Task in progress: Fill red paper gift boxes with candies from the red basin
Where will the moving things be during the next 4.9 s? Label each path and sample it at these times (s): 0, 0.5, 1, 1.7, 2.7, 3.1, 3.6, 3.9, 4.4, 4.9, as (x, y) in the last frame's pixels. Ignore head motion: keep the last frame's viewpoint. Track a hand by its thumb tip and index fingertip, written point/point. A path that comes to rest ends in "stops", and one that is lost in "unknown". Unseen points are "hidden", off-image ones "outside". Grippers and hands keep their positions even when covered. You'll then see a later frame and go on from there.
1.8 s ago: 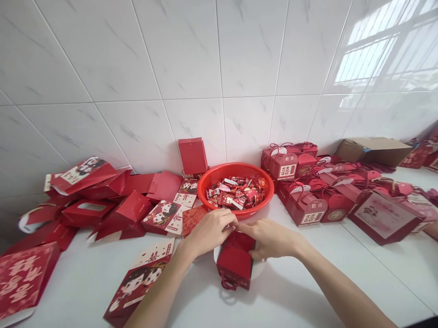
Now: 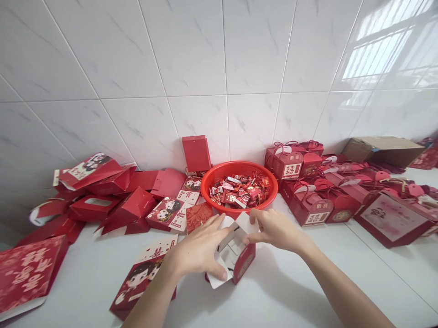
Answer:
small red gift box with cord handles: (234, 253) (239, 251) (242, 247) stops
handful of red wrapped candies: hidden hidden hidden hidden (237, 181) (244, 181) (252, 177) (253, 177) (242, 180) (245, 206)
left hand: (226, 276)/(241, 232) (230, 275)/(244, 227) (232, 238)/(239, 215) (245, 193)/(247, 190) (230, 178)/(228, 175) (242, 180)/(244, 177) (237, 208)/(246, 190) (240, 190)/(242, 180) (236, 186)/(235, 174) (236, 223)/(248, 217)
right hand: (243, 240)/(253, 226) (254, 266)/(260, 239) (254, 202)/(254, 200) (250, 177)/(251, 177) (241, 187)/(241, 185) (244, 184)/(244, 184) (250, 176)/(250, 173) (252, 175)/(252, 175) (249, 178)/(249, 175) (246, 202)/(243, 203)

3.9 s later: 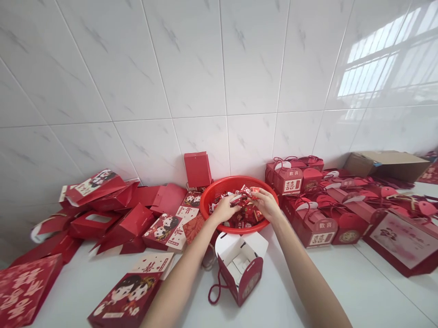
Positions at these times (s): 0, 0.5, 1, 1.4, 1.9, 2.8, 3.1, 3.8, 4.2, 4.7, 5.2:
small red gift box with cord handles: (240, 268) (240, 268) (240, 268) (240, 275) (240, 274) (241, 283) (240, 273) (240, 277) stops
handful of red wrapped candies: (252, 194) (241, 197) (243, 226) (240, 242) (235, 270) (235, 270) (235, 270) hidden hidden hidden hidden
left hand: (240, 207)/(242, 196) (235, 203)/(235, 191) (234, 244)/(247, 238) (231, 258)/(229, 259) (221, 273)/(225, 250) (225, 269)/(238, 276) (229, 256)/(229, 257) (228, 265)/(232, 244) (236, 262)/(230, 260) (237, 286)/(235, 269) (232, 285)/(234, 265)
right hand: (251, 192)/(252, 191) (248, 195)/(248, 192) (244, 221)/(241, 223) (250, 228)/(246, 232) (240, 242)/(233, 245) (263, 253)/(262, 247) (263, 247)/(258, 248) (244, 274)/(238, 259) (247, 274)/(252, 259) (251, 260)/(255, 257) (245, 272)/(259, 265)

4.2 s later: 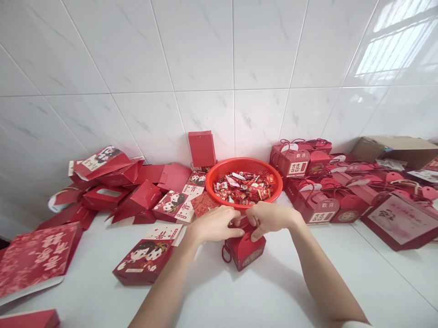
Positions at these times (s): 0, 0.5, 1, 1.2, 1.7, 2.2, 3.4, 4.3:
small red gift box with cord handles: (245, 247) (248, 247) (245, 246) (245, 245) (242, 241) (251, 230) (264, 238) (265, 234)
left hand: (241, 233)/(235, 231) (242, 251)/(240, 238) (238, 251)/(238, 235) (235, 251)/(236, 235) (243, 224)/(243, 207) (251, 216)/(254, 183) (259, 233)/(255, 226) (266, 232)/(255, 228)
right hand: (251, 242)/(255, 230) (255, 232)/(258, 230) (250, 240)/(262, 236) (257, 239)/(260, 232) (253, 213)/(251, 210) (243, 211)/(244, 200) (263, 221)/(253, 218) (269, 204)/(264, 205)

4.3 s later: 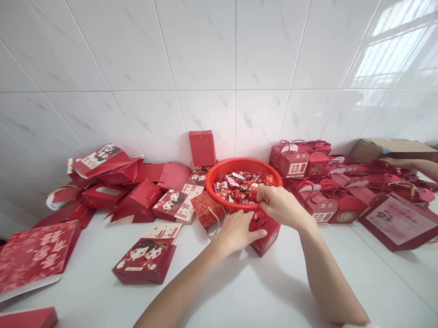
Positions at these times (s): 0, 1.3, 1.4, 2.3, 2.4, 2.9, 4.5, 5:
small red gift box with cord handles: (264, 233) (290, 205) (315, 196) (331, 156) (330, 157) (332, 157) (338, 160) (338, 160)
left hand: (266, 232)/(254, 227) (261, 209)/(258, 206) (255, 207)/(256, 205) (254, 208)/(257, 202) stops
right hand: (269, 204)/(264, 204) (310, 167)/(313, 167) (341, 148)/(346, 147) (325, 133)/(329, 135) (323, 135)/(327, 136) (331, 144)/(330, 140) (279, 239)/(265, 218) (266, 247)/(255, 227)

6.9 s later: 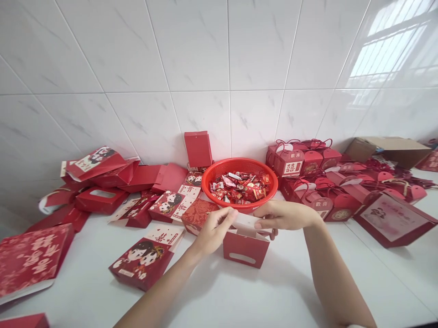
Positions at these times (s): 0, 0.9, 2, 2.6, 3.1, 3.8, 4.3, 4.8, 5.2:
red gift box with oval window: (246, 243) (246, 252) stops
handful of red wrapped candies: hidden hidden (252, 183) (263, 179) (265, 180) (262, 176) (260, 178) (257, 181) (262, 178)
left hand: (238, 211)/(234, 226) (242, 202)/(243, 201) (249, 182)/(245, 180) (241, 193)/(245, 188) (249, 203)/(251, 195) (248, 184)/(244, 174) (240, 174)/(242, 176) (251, 182)/(247, 174) (246, 181)/(247, 183)
right hand: (252, 228)/(265, 235) (265, 188)/(265, 192) (249, 187)/(249, 187) (259, 174)/(261, 172) (265, 177)/(264, 172) (260, 177)/(261, 173) (258, 177)/(259, 175) (255, 178)/(255, 178) (261, 174)/(264, 174)

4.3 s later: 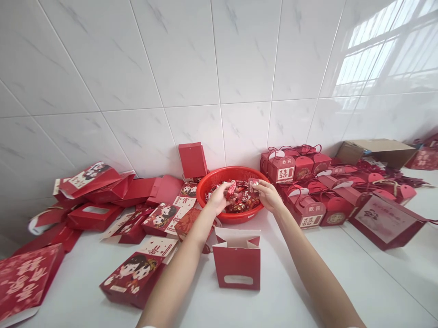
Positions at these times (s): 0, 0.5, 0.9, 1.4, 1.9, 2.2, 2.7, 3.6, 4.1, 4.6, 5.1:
red gift box with oval window: (237, 263) (237, 263) (237, 263) (237, 263) (237, 263) (237, 263) (237, 263) (237, 263) (238, 264) (232, 232) (235, 237)
handful of red wrapped candies: (253, 186) (250, 189) (255, 186) (258, 185) (255, 187) (251, 188) (257, 185) (255, 186) (256, 183) (256, 186) (238, 205)
left hand: (234, 183)/(236, 185) (244, 191)/(240, 182) (240, 189)/(241, 191) (240, 203)/(239, 204) (236, 184)/(235, 188) (239, 183)/(238, 185) (223, 180)/(226, 180) (230, 194)/(228, 198) (230, 233)/(239, 236) (223, 209)/(232, 210) (233, 224)/(232, 203)
right hand: (251, 185)/(252, 183) (247, 187)/(248, 186) (254, 182)/(257, 181) (256, 181)/(260, 181) (253, 183)/(255, 182) (249, 187)/(251, 183) (253, 182)/(257, 183) (253, 183)/(255, 182) (258, 179)/(260, 177) (253, 187)/(254, 182) (240, 206)/(234, 204)

